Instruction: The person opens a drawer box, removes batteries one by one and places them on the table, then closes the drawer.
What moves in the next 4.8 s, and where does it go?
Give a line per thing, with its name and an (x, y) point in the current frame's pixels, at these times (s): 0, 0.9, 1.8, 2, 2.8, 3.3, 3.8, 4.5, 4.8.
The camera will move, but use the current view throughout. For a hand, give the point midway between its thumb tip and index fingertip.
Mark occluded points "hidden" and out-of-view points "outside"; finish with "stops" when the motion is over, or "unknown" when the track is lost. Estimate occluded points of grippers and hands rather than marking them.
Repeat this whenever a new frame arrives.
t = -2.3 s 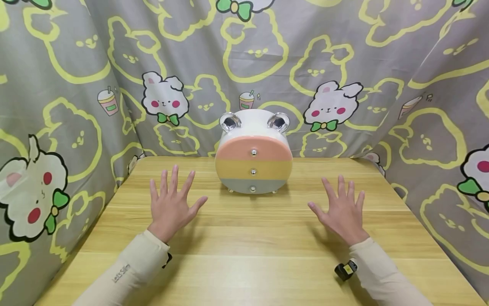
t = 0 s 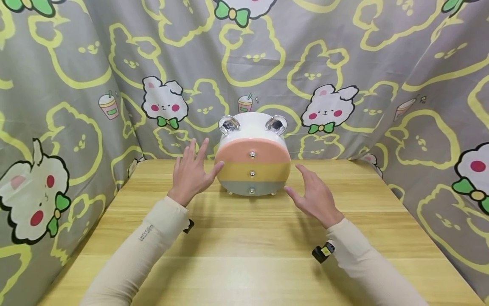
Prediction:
left hand: (215, 150) (221, 136) unknown
right hand: (293, 177) (281, 170) (267, 167) (265, 164) (253, 158) (249, 160) (248, 159) (249, 155) (250, 155)

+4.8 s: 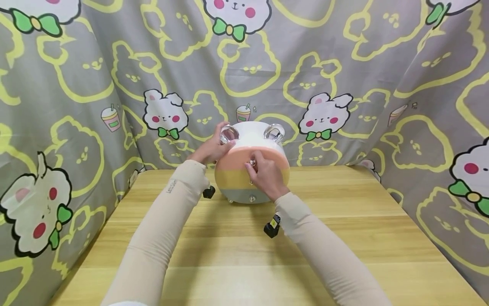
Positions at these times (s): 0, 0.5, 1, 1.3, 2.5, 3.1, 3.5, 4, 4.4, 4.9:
pink drawer with silver knob: (251, 160) (251, 160) (252, 159) (251, 160) (252, 165) (252, 167) (252, 169) stops
right hand: (249, 162) (249, 162) (250, 162) (250, 163) (250, 172) (251, 177) (251, 180) (251, 183) stops

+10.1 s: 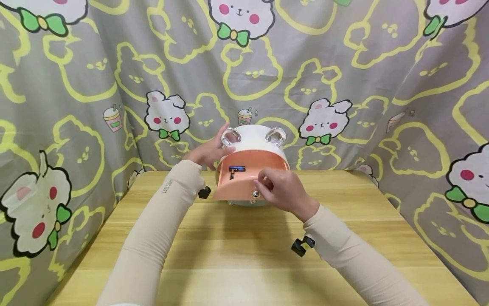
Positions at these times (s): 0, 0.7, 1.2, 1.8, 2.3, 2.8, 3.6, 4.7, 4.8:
right hand: (258, 185) (260, 174) (260, 168) (261, 168) (261, 170) (267, 167) (262, 160) (249, 168) (248, 169)

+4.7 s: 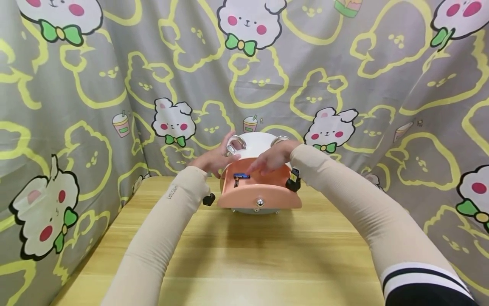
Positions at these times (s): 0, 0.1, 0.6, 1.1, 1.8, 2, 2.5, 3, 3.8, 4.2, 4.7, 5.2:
blue and black battery: (242, 176) (242, 176) (241, 176) (248, 176) (256, 176) (258, 176) (258, 179) (260, 177) (268, 177) (270, 176) (270, 175) (272, 173)
right hand: (254, 175) (253, 176) (251, 180) (255, 182) (262, 185) (264, 186) (264, 190) (263, 189) (271, 188) (273, 187) (271, 180) (272, 177)

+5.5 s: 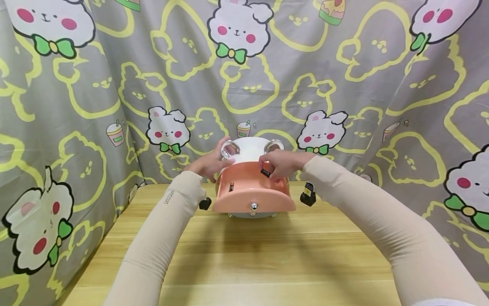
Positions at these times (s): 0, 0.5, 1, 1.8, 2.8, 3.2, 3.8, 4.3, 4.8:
blue and black battery: (266, 173) (272, 170) (278, 168) (291, 167) (298, 171) (304, 172) (304, 179) (306, 184) (308, 188)
right hand: (267, 176) (272, 173) (279, 172) (293, 170) (301, 173) (304, 175) (304, 182) (306, 187) (307, 192)

